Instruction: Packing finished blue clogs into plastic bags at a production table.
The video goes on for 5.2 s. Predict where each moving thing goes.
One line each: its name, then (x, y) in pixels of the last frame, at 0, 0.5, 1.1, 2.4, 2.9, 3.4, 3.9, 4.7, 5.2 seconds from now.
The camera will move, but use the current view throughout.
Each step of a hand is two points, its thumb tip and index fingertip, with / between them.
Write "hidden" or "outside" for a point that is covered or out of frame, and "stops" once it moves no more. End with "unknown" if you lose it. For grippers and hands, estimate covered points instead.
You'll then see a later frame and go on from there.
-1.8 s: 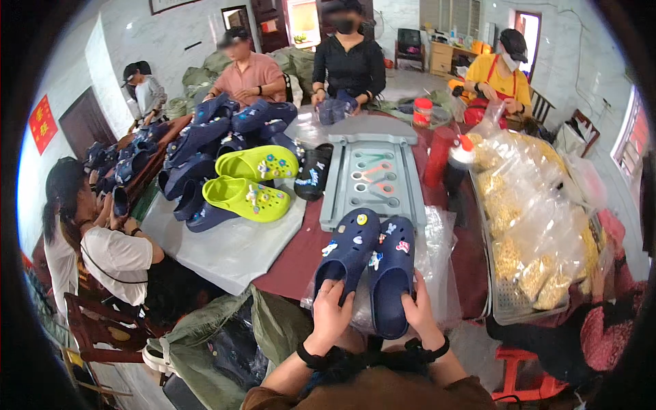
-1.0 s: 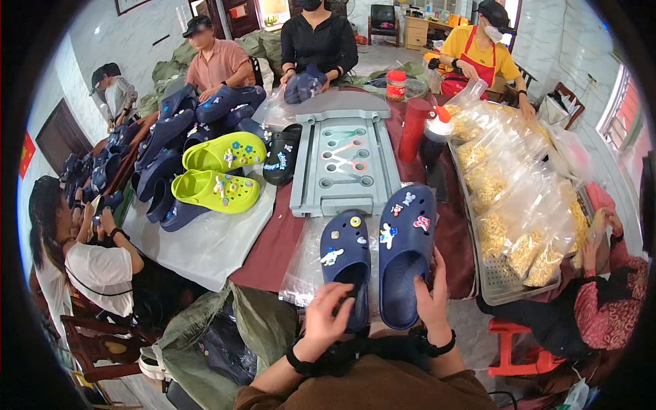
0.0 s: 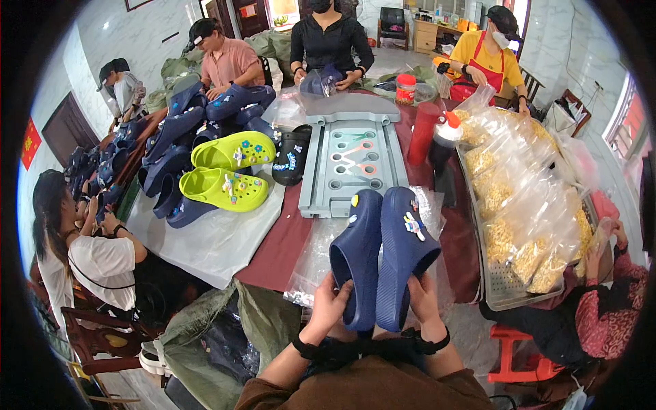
navy clog with yellow ring charm: (357, 256) (355, 262) (362, 261) (436, 273) (448, 277) (426, 313) (399, 362) (392, 331) (394, 326)
navy clog with pink and white charms: (404, 254) (400, 262) (404, 260) (467, 265) (482, 262) (469, 272) (420, 314) (416, 296) (424, 299)
clear plastic bag: (314, 262) (314, 262) (314, 262) (314, 262) (361, 278) (348, 288) (368, 286) (343, 272) (344, 257)
left hand: (349, 283)/(345, 268) (350, 295)/(324, 265) (371, 296)/(326, 265) (349, 305)/(349, 274) (353, 297)/(354, 288) (364, 317)/(366, 305) (358, 299)/(365, 286) (372, 300)/(376, 278) (368, 294)/(376, 274)
right hand: (408, 273)/(404, 262) (408, 284)/(427, 266) (368, 323)/(408, 267) (460, 320)/(479, 288) (470, 330)/(482, 298) (473, 367)/(483, 311) (466, 387)/(466, 328) (430, 360)/(452, 309) (428, 357)/(458, 317)

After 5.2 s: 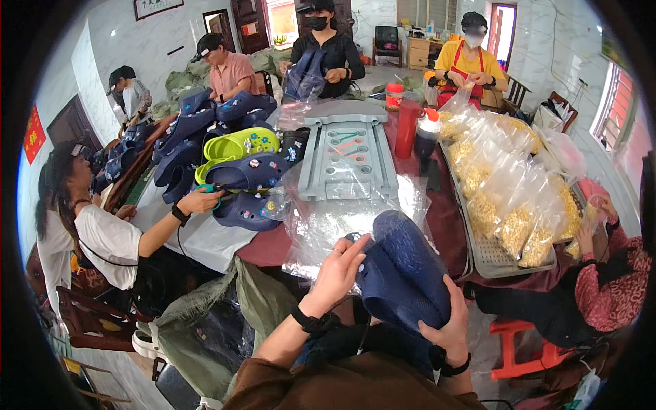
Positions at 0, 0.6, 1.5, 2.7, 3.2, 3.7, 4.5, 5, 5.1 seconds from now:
navy clog with yellow ring charm: (387, 289) (372, 285) (363, 252) (346, 241) (324, 234) (314, 233) (345, 229) stops
navy clog with pink and white charms: (414, 260) (403, 259) (404, 248) (380, 238) (359, 241) (351, 240) (379, 235) stops
clear plastic bag: (338, 213) (332, 206) (336, 206) (336, 206) (336, 203) (338, 200) (360, 221) stops
left hand: (361, 255)/(368, 235) (367, 265)/(376, 244) (374, 276)/(392, 256) (344, 272)/(353, 259) (364, 310)/(324, 260) (350, 295)/(316, 256) (367, 294)/(352, 255) (321, 263)/(314, 242) (312, 244)/(294, 221)
right hand: (424, 322)/(449, 276) (410, 322)/(434, 276) (404, 317)/(434, 277) (363, 297)/(404, 255) (356, 285)/(360, 255) (388, 235)/(387, 227) (375, 300)/(392, 256) (362, 287)/(380, 253) (362, 287)/(380, 253)

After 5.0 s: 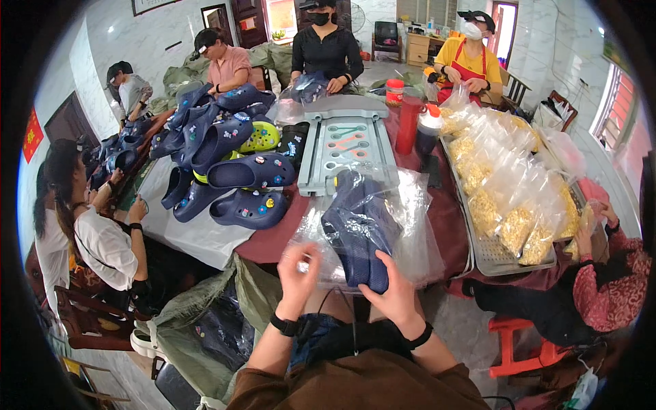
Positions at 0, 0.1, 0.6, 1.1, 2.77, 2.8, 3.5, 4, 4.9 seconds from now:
navy clog with yellow ring charm: (344, 223) (344, 223) (349, 222) (350, 225) (353, 253) (353, 253) (358, 247) (367, 243) (372, 241)
navy clog with pink and white charms: (379, 230) (379, 229) (384, 229) (385, 232) (392, 262) (393, 262) (399, 250) (404, 248) (406, 246)
clear plastic bag: (361, 217) (362, 219) (365, 217) (367, 228) (373, 256) (374, 256) (378, 250) (385, 248) (387, 245)
left hand: (322, 260)/(315, 239) (313, 241)/(294, 218) (325, 252)/(327, 227) (323, 290)/(331, 266) (358, 321)/(336, 279) (357, 321)/(335, 279) (352, 314)/(340, 278) (360, 313)/(347, 277) (358, 313)/(340, 268)
right hand: (363, 285)/(381, 251) (363, 285)/(381, 250) (367, 285)/(388, 251) (366, 287)/(390, 253) (380, 334)/(392, 290) (380, 334)/(392, 290) (386, 320)/(398, 280) (383, 318)/(399, 278) (383, 301)/(419, 262)

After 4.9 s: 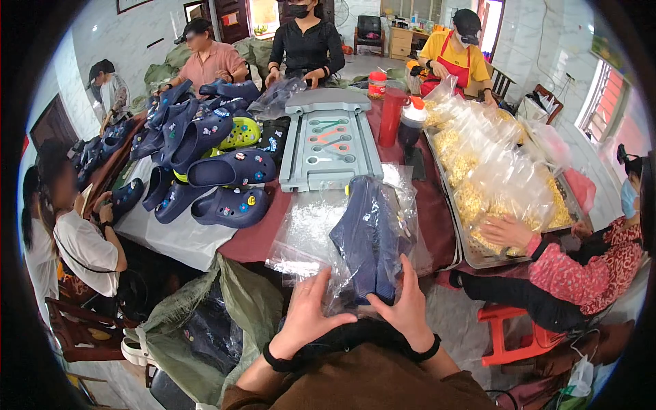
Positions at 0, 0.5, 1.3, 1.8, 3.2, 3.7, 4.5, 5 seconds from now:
navy clog with yellow ring charm: (357, 236) (355, 233) (347, 248) (339, 251) (166, 285) (205, 325) hidden hidden
navy clog with pink and white charms: (393, 240) (394, 238) (386, 251) (381, 251) (211, 288) (226, 333) hidden hidden
clear plastic bag: (373, 240) (374, 238) (367, 250) (360, 253) (189, 290) (215, 329) hidden hidden
left hand: (346, 310)/(325, 265) (360, 305)/(340, 272) (366, 319)/(333, 280) (369, 331)/(325, 283) (167, 335)/(141, 293) (212, 352)/(199, 321) (228, 338)/(225, 333) (242, 192)/(221, 175)
right hand: (371, 297)/(406, 256) (379, 296)/(408, 263) (377, 304)/(385, 291) (370, 301)/(381, 301) (377, 273)/(383, 253) (376, 275)/(383, 255) stops

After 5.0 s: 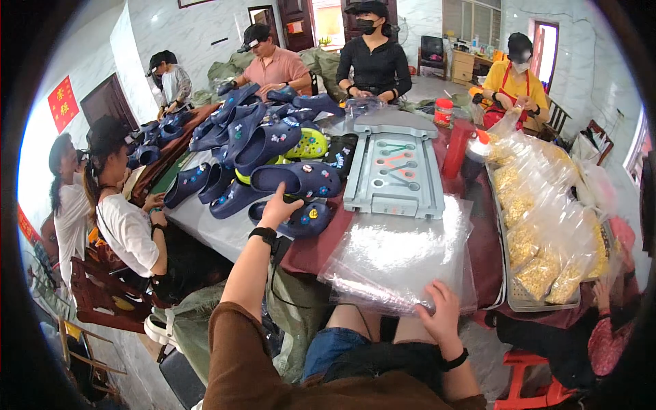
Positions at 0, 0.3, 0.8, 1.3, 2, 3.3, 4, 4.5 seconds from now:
navy clog with blue and white charms: (296, 179) (291, 193) (338, 239) (384, 273) (376, 263) (402, 262) (413, 261) (409, 257)
navy clog with smiley charm: (295, 218) (294, 227) (385, 270) (425, 277) (425, 274) (436, 263) (447, 254) (443, 249)
clear plastic bag: (400, 254) (400, 254) (400, 254) (400, 254) (400, 254) (400, 254) (400, 254) (368, 259)
left hand: (302, 202)/(281, 183) (286, 206)/(282, 202) (363, 244)/(361, 233) (405, 302)/(399, 278) (374, 303)/(370, 282) (411, 302)/(412, 284) (376, 285)/(382, 255) (382, 286)/(385, 266)
right hand: (418, 307)/(430, 288) (416, 306)/(427, 287) (403, 308)/(425, 277) (433, 294)/(447, 270) (435, 290)/(447, 268) (393, 318)/(440, 274) (431, 309)/(460, 271) (429, 301)/(460, 264)

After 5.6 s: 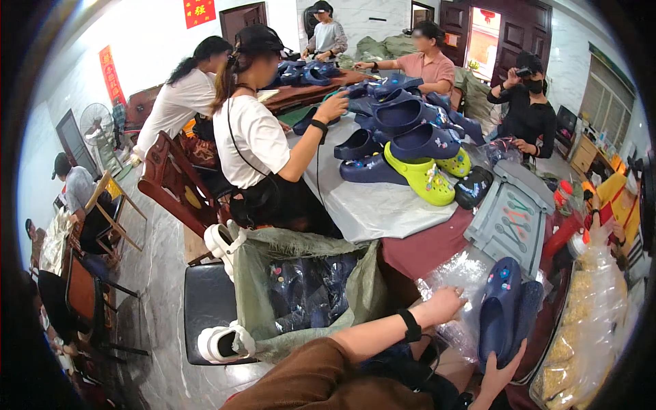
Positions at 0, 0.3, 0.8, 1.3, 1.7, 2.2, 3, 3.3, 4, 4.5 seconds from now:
navy clog with blue and white charms: (498, 310) (500, 308) (498, 307) (498, 307) (491, 303) (498, 320) (496, 323) (501, 324) (499, 322) (496, 321)
clear plastic bag: (457, 293) (458, 288) (462, 286) (459, 283) (459, 278) (459, 286) (454, 287) stops
left hand: (455, 319)/(465, 300) (460, 324)/(470, 305) (458, 315)/(473, 301) (465, 310)/(470, 305) (465, 307)/(466, 301) (459, 329)/(463, 323) (453, 334)/(452, 330) (458, 337)/(459, 332) (470, 335)/(468, 332) (470, 332)/(466, 331)
right hand: (496, 358)/(525, 340) (497, 358)/(526, 340) (494, 356)/(526, 337) (493, 353)/(525, 330) (484, 346)/(519, 321) (499, 364)/(524, 340) (496, 363)/(522, 339) (502, 363)/(526, 339) (501, 355)/(527, 338) (498, 352)/(526, 334)

